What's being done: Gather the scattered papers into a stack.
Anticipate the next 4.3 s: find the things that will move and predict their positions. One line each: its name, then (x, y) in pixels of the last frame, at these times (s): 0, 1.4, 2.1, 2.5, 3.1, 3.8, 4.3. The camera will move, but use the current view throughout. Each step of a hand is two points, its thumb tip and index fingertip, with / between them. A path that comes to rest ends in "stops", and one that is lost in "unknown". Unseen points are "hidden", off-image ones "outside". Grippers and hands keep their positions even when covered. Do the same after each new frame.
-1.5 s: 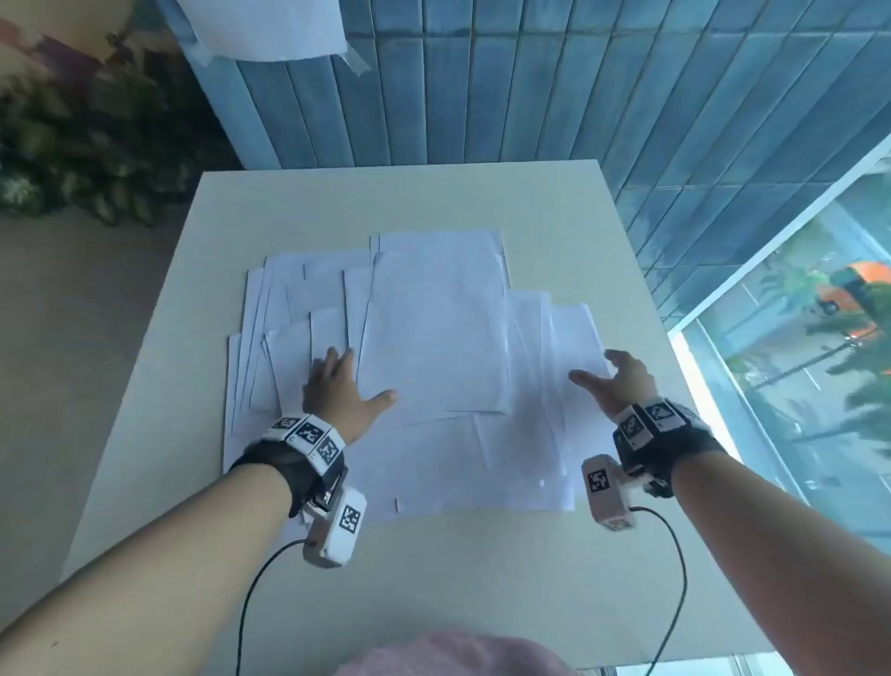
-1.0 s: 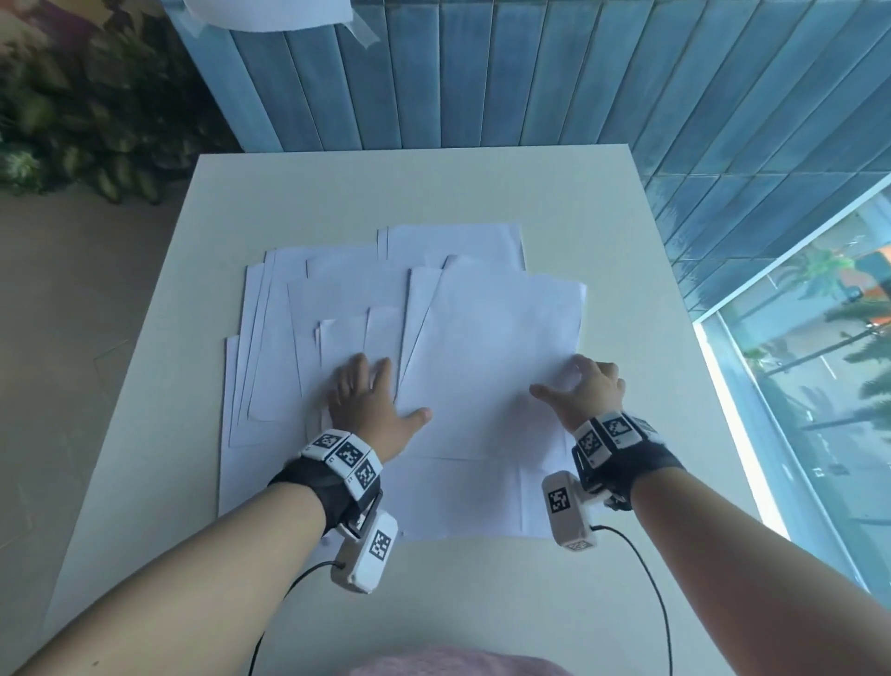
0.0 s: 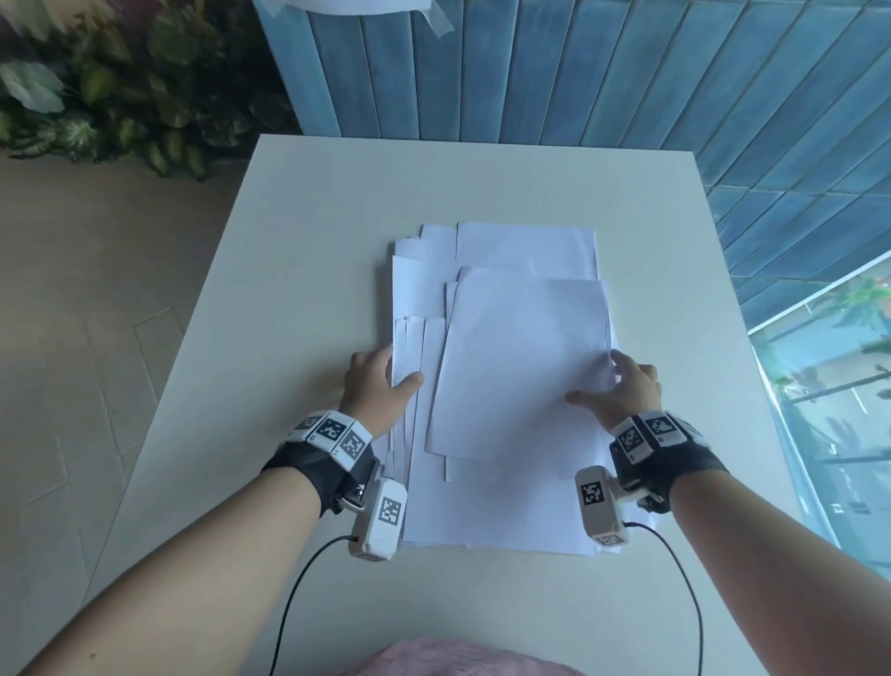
stack of white papers: (501, 387) (523, 398) (539, 402) (538, 409) (544, 416) (533, 404) (499, 415)
left hand: (422, 371)/(390, 358) (475, 384)/(413, 364) (495, 405)/(434, 378) (490, 411)/(446, 394) (510, 405)/(449, 388) (484, 408)/(476, 371) (463, 414)/(423, 395)
right hand: (568, 393)/(612, 356) (583, 391)/(632, 377) (591, 396)/(620, 369) (609, 410)/(620, 402) (596, 414)/(605, 407) (577, 413)/(586, 397) (538, 415)/(548, 397)

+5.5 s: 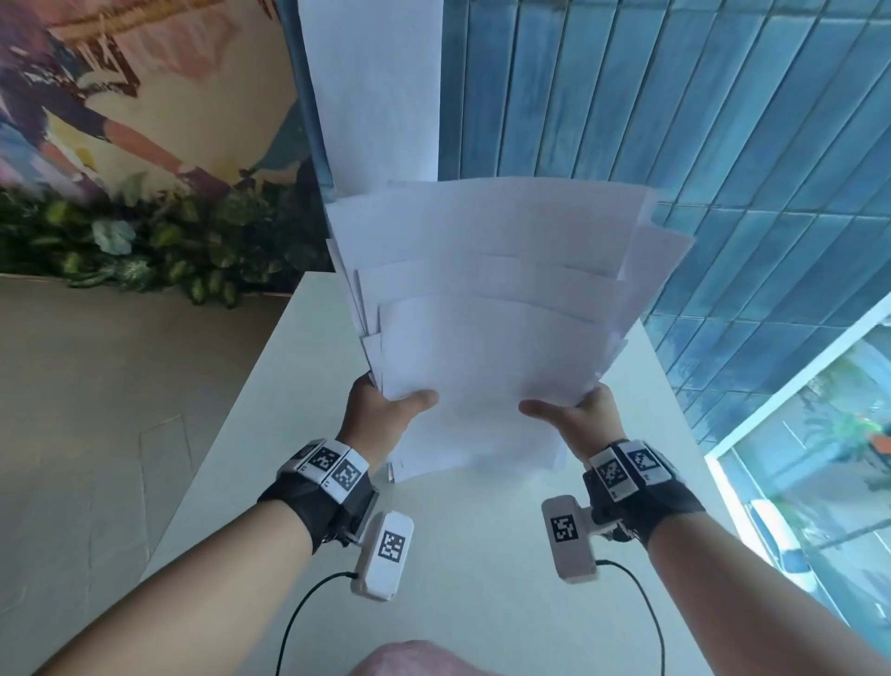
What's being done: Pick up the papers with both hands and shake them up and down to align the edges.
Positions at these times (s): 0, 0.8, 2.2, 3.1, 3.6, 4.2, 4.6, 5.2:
stack of white papers: (490, 323) (484, 356) (479, 368) (471, 375) (471, 382) (472, 382) (469, 385) (453, 393)
left hand: (435, 393)/(424, 386) (436, 393)/(401, 351) (426, 370)/(411, 345) (416, 360)/(388, 333) (418, 401)/(405, 384) (425, 401)/(409, 379) (421, 399)/(416, 382) (426, 393)/(416, 373)
right hand: (521, 407)/(534, 388) (518, 399)/(536, 370) (523, 379)/(533, 368) (518, 376)/(540, 351) (510, 412)/(518, 398) (512, 403)/(522, 388) (524, 322)/(565, 262) (432, 368)/(433, 297)

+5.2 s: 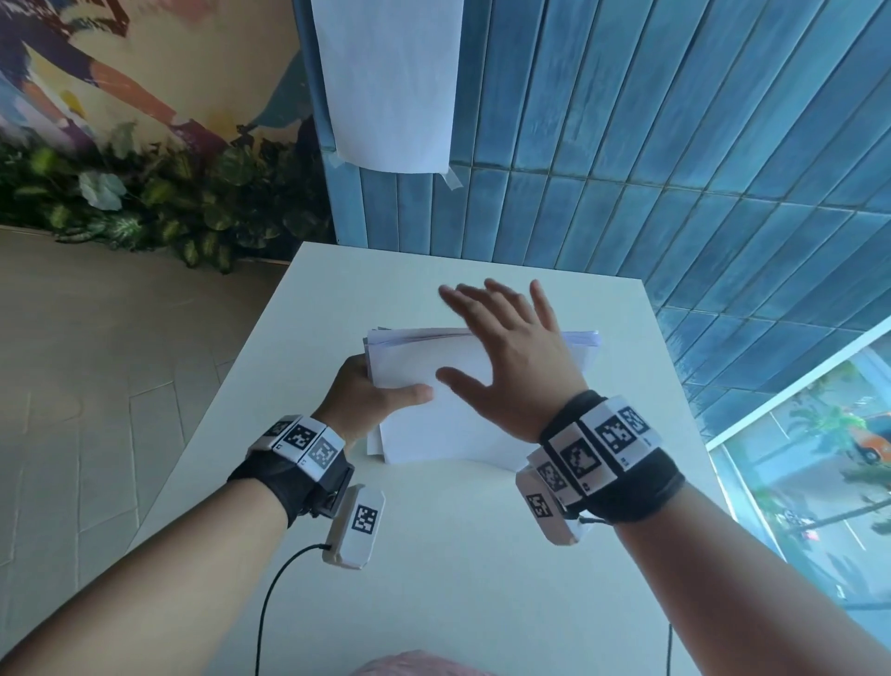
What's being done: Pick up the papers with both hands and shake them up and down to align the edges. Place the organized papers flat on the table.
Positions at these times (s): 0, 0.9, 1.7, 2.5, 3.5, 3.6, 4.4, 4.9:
stack of white papers: (459, 394) (471, 390) (475, 384) (449, 385) (477, 375) (478, 393) (476, 390) (472, 402)
left hand: (429, 391)/(419, 367) (427, 379)/(409, 353) (422, 384)/(402, 360) (435, 339)/(442, 340) (403, 360)/(393, 352) (402, 375)/(385, 361) (394, 390)/(380, 368) (398, 419)/(385, 399)
right hand: (438, 368)/(444, 288) (524, 392)/(536, 372) (526, 400)/(532, 389) (505, 346)/(527, 298) (549, 378)/(552, 374) (546, 393)/(563, 377) (542, 406)/(558, 390) (532, 428)/(547, 421)

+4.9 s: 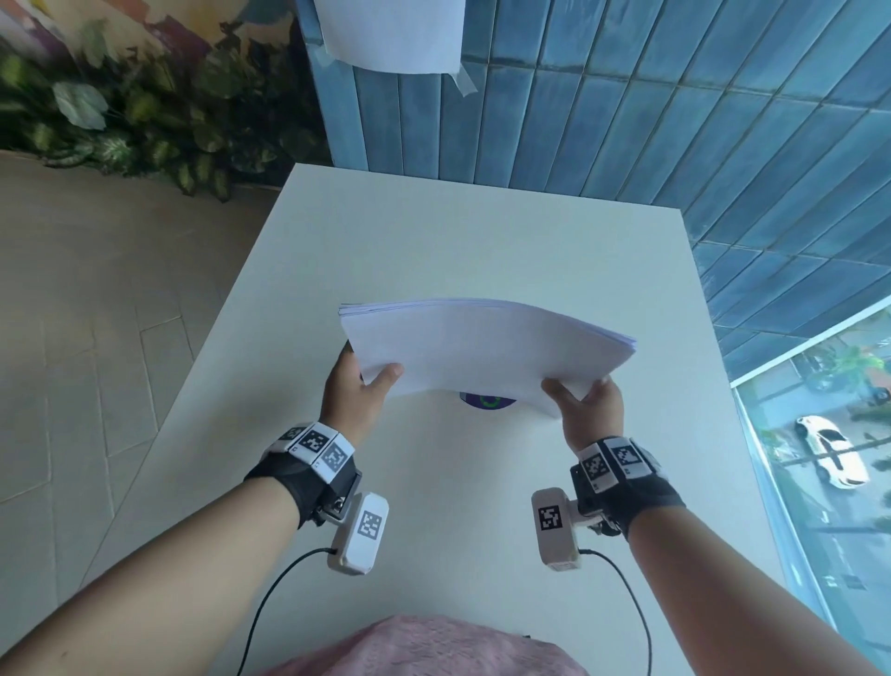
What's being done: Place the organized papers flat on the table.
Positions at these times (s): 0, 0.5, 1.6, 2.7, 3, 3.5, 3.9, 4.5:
stack of white papers: (480, 350) (458, 312) (489, 334) (492, 328) (492, 332) (483, 328) (486, 319) (491, 317)
left hand: (399, 367)/(385, 344) (387, 270)/(391, 263) (415, 278)/(392, 264) (425, 285)/(420, 250) (407, 279)/(394, 235) (400, 292)/(394, 275) (406, 298)/(393, 292) (415, 333)/(404, 310)
right hand: (546, 379)/(563, 371) (543, 332)/(617, 291) (550, 328)/(562, 319) (614, 244)/(585, 261) (609, 243)/(585, 266) (549, 316)/(571, 288) (554, 313)/(574, 288) (548, 345)/(564, 321)

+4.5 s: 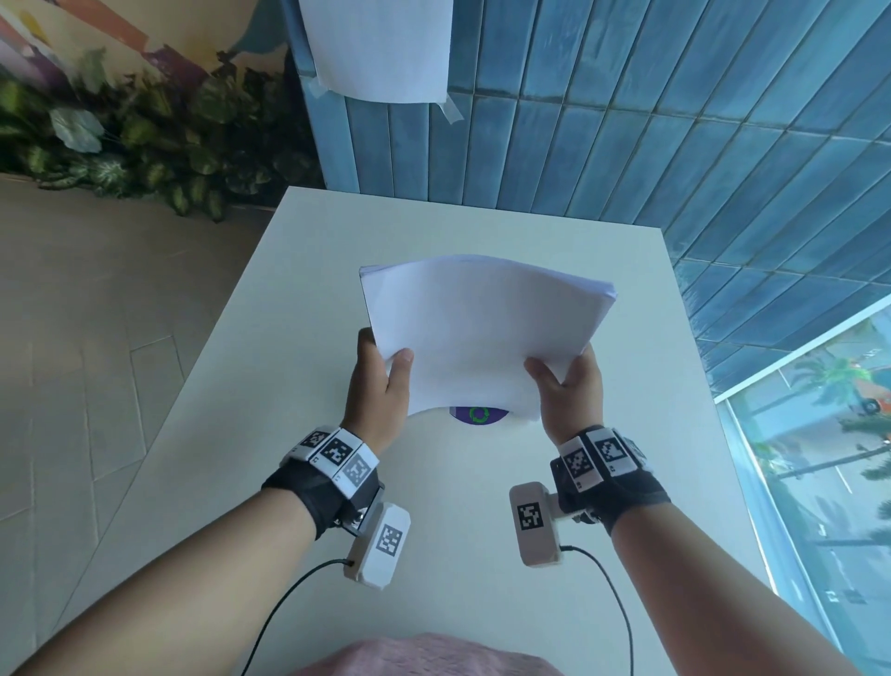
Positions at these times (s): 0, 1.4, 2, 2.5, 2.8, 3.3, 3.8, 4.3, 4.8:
stack of white papers: (477, 334) (462, 380) (474, 353) (478, 353) (476, 354) (476, 358) (475, 351) (480, 342) (512, 360)
left hand: (404, 351)/(393, 329) (416, 343)/(422, 337) (389, 317)/(375, 312) (395, 350)/(379, 326) (395, 364)/(384, 340) (405, 376)/(375, 339) (392, 371)/(377, 352) (385, 343)/(338, 296) (484, 335)/(476, 318)
right hand: (534, 361)/(548, 338) (529, 341)/(541, 337) (553, 351)/(564, 349) (543, 370)/(560, 357) (537, 381)/(553, 368) (538, 386)/(555, 369) (539, 378)/(550, 368) (562, 339)/(564, 327) (558, 333)/(567, 328)

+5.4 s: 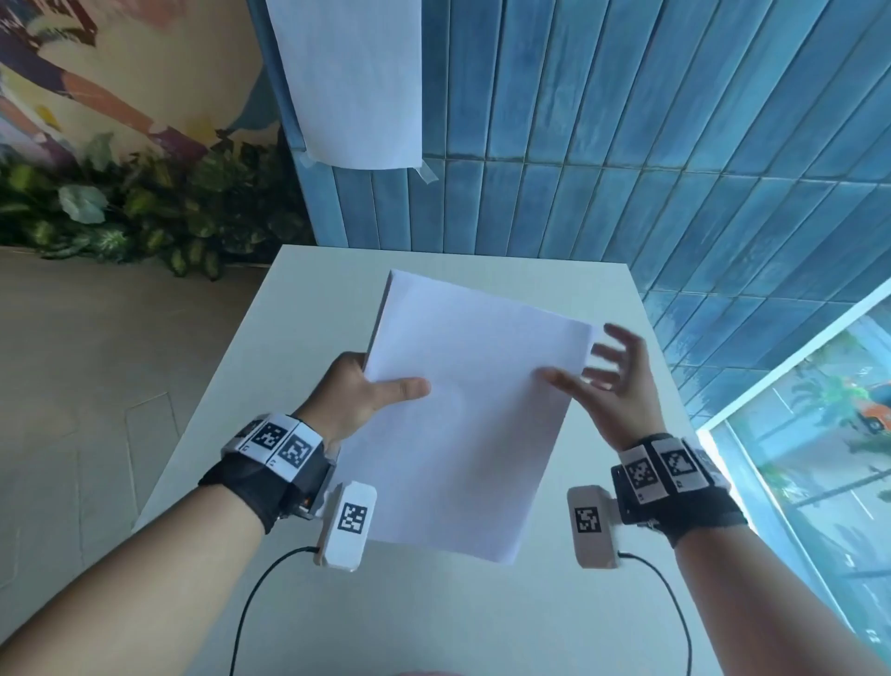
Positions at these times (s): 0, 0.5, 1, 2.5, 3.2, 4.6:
stack of white papers: (464, 414) (457, 458) stops
left hand: (429, 389)/(421, 379) (434, 422)/(410, 428) (435, 424)/(395, 412) (411, 456)/(400, 457) (407, 569)/(386, 516) (379, 588)/(358, 542)
right hand: (544, 372)/(599, 329) (515, 445)/(519, 438) (513, 443)/(523, 442) (519, 455)/(531, 438) (510, 568)/(537, 511) (526, 581)/(551, 534)

